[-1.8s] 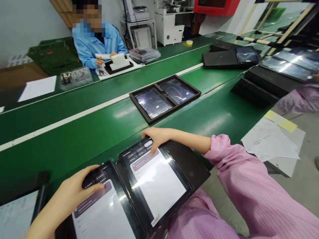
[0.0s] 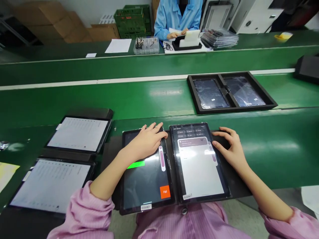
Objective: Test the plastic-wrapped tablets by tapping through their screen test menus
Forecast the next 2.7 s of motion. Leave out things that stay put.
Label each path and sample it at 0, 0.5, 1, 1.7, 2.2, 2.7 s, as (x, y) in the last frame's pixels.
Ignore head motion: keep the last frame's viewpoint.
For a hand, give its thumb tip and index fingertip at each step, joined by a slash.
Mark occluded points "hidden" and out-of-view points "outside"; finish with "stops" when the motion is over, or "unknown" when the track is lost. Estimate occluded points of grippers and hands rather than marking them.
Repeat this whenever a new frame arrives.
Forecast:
left hand: (157, 138)/(163, 139) (162, 148)/(167, 127) (157, 145)/(157, 122) (119, 173)/(116, 148) (124, 138)/(127, 127) (125, 161)/(119, 134)
right hand: (214, 141)/(213, 135) (227, 145)/(212, 131) (218, 167)/(204, 157) (228, 163)/(215, 154) (227, 158)/(216, 152) (226, 157)/(216, 150)

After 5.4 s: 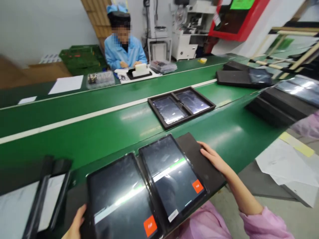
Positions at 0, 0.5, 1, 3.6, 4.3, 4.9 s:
black foam tray with two wrapped tablets: (147, 189) (150, 197) (150, 197) (191, 137) (236, 131) (236, 131)
right hand: (200, 149)/(195, 143) (189, 204)/(180, 200) outside/(177, 219) (249, 148)/(245, 145) (198, 163)/(192, 159) (175, 158)/(177, 149)

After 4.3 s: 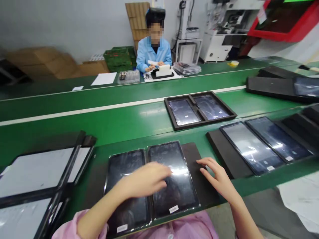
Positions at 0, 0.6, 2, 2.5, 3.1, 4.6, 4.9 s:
left hand: (168, 184)/(176, 178) (149, 155)/(145, 148) (100, 202)/(112, 169) (83, 198)/(97, 184) (100, 188)/(99, 172) (109, 196)/(100, 173) (109, 193)/(102, 171)
right hand: (200, 168)/(195, 164) (179, 157)/(183, 150) (184, 160)/(179, 151) (185, 157)/(187, 160) (171, 193)/(167, 181) (180, 202)/(176, 177) (170, 197)/(168, 177)

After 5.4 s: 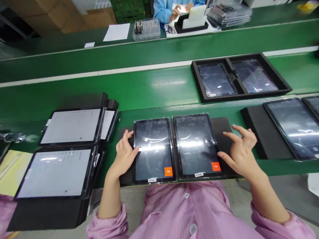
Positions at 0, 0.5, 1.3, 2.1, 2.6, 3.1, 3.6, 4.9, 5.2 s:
left hand: (136, 147)/(127, 129) (161, 126)/(166, 121) (157, 124)/(159, 124) (162, 118)/(157, 120) (163, 114)/(157, 118) (160, 125)/(159, 115) (169, 127)/(168, 130) (169, 135)/(169, 125) (164, 144)/(167, 117)
right hand: (218, 151)/(223, 132) (199, 120)/(191, 115) (216, 113)/(198, 120) (193, 105)/(192, 117) (194, 111)/(200, 112) (196, 121)/(198, 111) (208, 127)/(208, 121) (217, 133)/(216, 129) (212, 150)/(203, 144)

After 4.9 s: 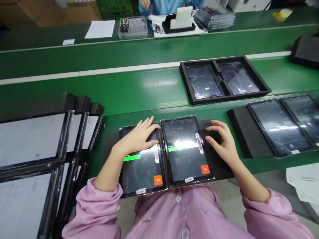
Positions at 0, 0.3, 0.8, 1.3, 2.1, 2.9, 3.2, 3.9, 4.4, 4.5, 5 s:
left hand: (158, 141)/(158, 129) (154, 150)/(157, 122) (156, 144)/(148, 110) (106, 168)/(99, 154) (119, 157)/(112, 137) (117, 137)/(125, 125) (115, 134)/(124, 126) (118, 129)/(125, 126) (125, 127)/(125, 127) (123, 124)/(124, 128) (97, 146)/(102, 139)
right hand: (206, 137)/(205, 132) (201, 156)/(193, 148) (223, 155)/(209, 141) (221, 151)/(223, 140) (213, 123)/(214, 116) (206, 118)/(206, 111) (207, 117)/(206, 111) (207, 117)/(207, 111) (208, 117)/(207, 111) (208, 117)/(207, 110) (223, 125)/(221, 119)

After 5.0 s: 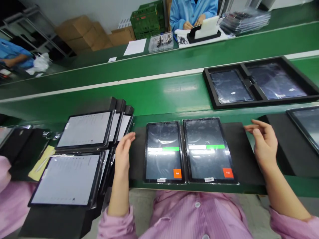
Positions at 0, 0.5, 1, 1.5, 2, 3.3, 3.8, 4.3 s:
black foam tray with two wrapped tablets: (183, 151) (183, 151) (183, 151) (183, 151) (183, 151) (201, 152) outside outside
left hand: (130, 137)/(133, 133) (143, 165)/(140, 145) (145, 168)/(142, 147) (154, 150)/(153, 133) (180, 135)/(178, 128) unknown
right hand: (253, 129)/(250, 123) (248, 148)/(240, 143) (218, 176)/(207, 158) (221, 131)/(221, 126) (217, 132)/(220, 122) (307, 169)/(294, 167) outside (222, 146)/(219, 142)

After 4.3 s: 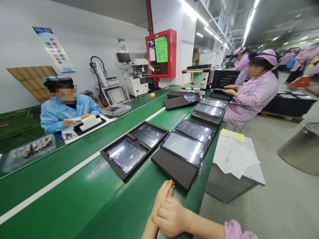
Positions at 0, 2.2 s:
right hand: (158, 225)/(154, 223) outside

